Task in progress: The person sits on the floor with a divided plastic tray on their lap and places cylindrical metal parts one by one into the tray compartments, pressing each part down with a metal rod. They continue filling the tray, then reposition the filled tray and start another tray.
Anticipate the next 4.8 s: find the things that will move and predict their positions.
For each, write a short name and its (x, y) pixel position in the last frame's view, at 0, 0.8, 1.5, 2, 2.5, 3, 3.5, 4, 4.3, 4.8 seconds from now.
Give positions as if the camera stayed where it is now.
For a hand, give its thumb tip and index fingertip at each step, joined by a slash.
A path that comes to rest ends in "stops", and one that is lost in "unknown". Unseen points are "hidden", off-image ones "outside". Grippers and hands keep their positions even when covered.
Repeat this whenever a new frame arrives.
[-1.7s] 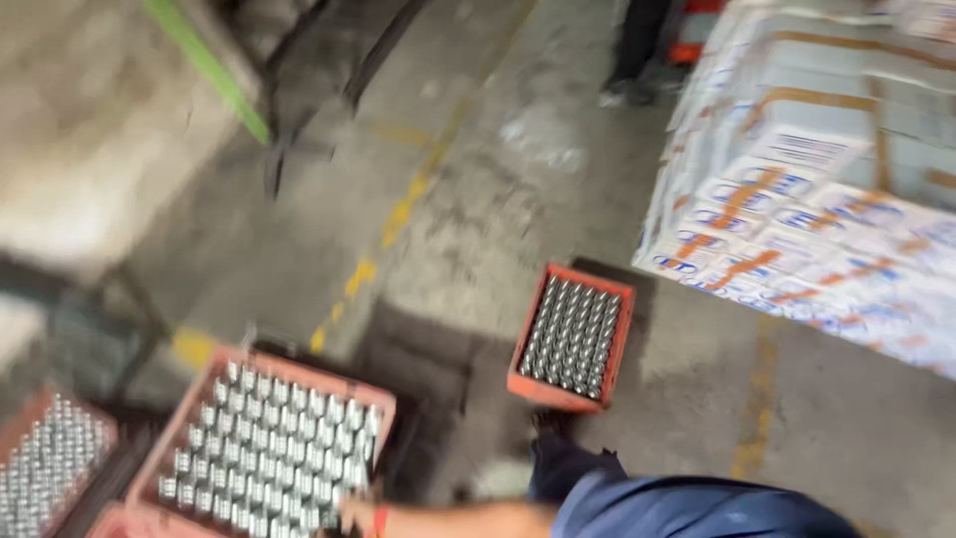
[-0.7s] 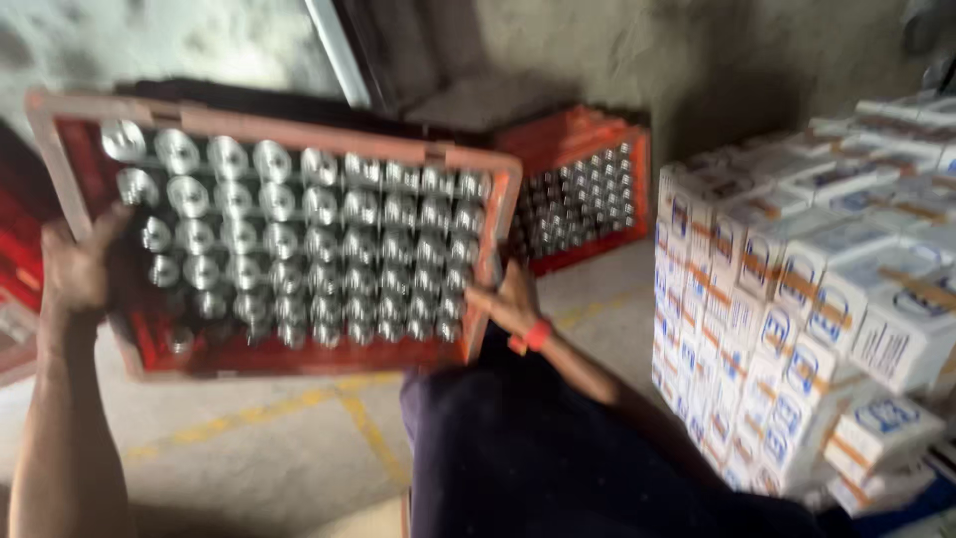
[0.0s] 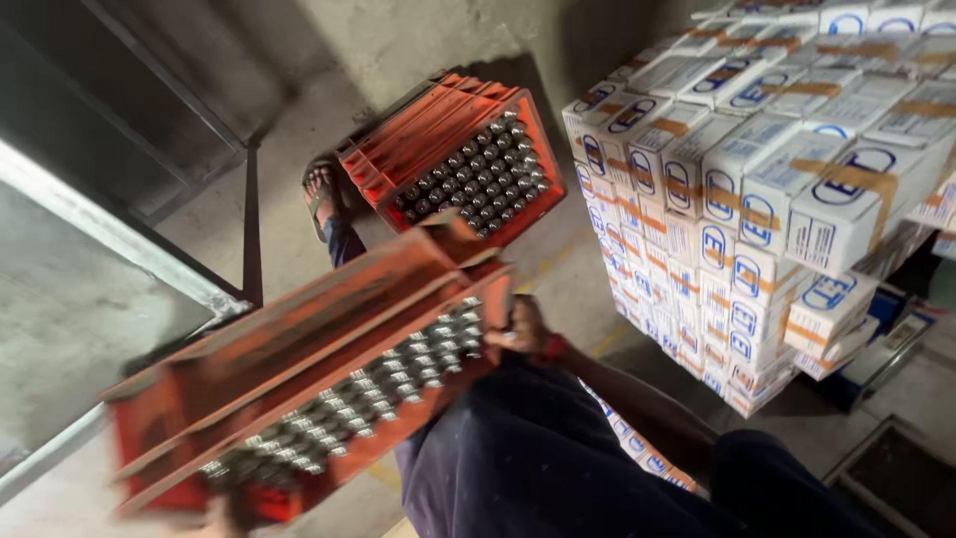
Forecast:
red tray filled with metal cylinders: (321, 392) (483, 216) (469, 191) stops
steel table: (75, 299) (75, 299) (75, 299) (75, 299) (75, 299) (75, 299) (75, 299) (75, 299) (75, 299) outside
metal rod tool with round head: hidden hidden (542, 230) (338, 437) (179, 430) outside (47, 188) (163, 104) outside outside
right hand: (479, 333)/(485, 311) (552, 173)/(563, 151) (519, 239)/(516, 235) (321, 458)/(324, 443) (146, 455)/(152, 439) outside (1, 248)/outside (62, 82)/(112, 53) outside outside

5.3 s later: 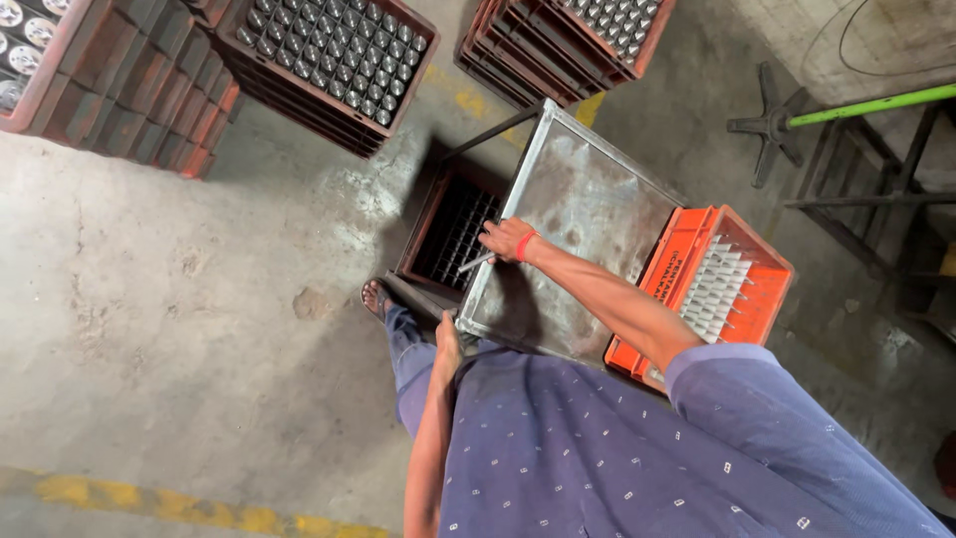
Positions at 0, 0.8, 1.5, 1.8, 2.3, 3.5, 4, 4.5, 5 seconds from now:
empty orange divided tray: (710, 296) (710, 296) (696, 306) (698, 305) (708, 310) (707, 330) stops
brownish-red tray filled with metal cylinders: (329, 48) (329, 48) (329, 48) (329, 48) (329, 48) (329, 48) (329, 48) (319, 63) (338, 125)
steel table: (605, 254) (585, 259) stops
metal rod tool with round head: (478, 262) (543, 331) (692, 353) (699, 348) (721, 355) (411, 294) (411, 163) (388, 151) (356, 231)
left hand: (442, 284)/(472, 290) (338, 339)/(337, 334) (592, 333)/(569, 304) (588, 333)/(574, 308) (590, 343)/(566, 310) (185, 439)/(188, 426) (155, 373)/(129, 373) (134, 283)/(115, 267) (299, 66)/(290, 40)
right hand: (472, 269)/(471, 237) (529, 326)/(519, 326) (683, 340)/(721, 317) (692, 334)/(726, 310) (722, 336)/(750, 325) (378, 285)/(365, 303) (397, 131)/(403, 169) (371, 139)/(389, 148) (341, 213)/(353, 227)

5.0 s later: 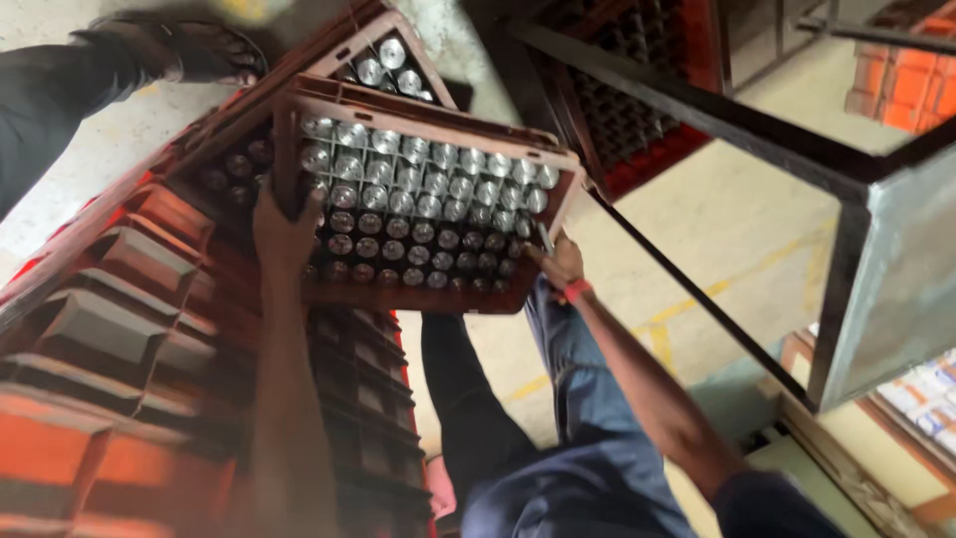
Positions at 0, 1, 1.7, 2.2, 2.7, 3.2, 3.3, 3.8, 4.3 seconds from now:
brownish-red tray filled with metal cylinders: (423, 202) (548, 438) outside outside outside outside stops
metal rod tool with round head: (544, 239) (757, 442) (911, 348) outside outside (935, 290) outside outside outside
left hand: (318, 196)/(269, 174) (422, 369)/(396, 358) outside/(902, 19) (727, 336)/(694, 301) (634, 423)/(619, 423) (811, 438)/(742, 434) (847, 431)/(770, 441) (894, 458)/(786, 496) outside/(932, 355)
right hand: (517, 245)/(532, 229) (739, 450)/(738, 416) (864, 336)/(846, 337) (932, 296)/(911, 294) (934, 255)/(896, 252) (920, 303)/(879, 302) (951, 315)/(912, 309) outside outside

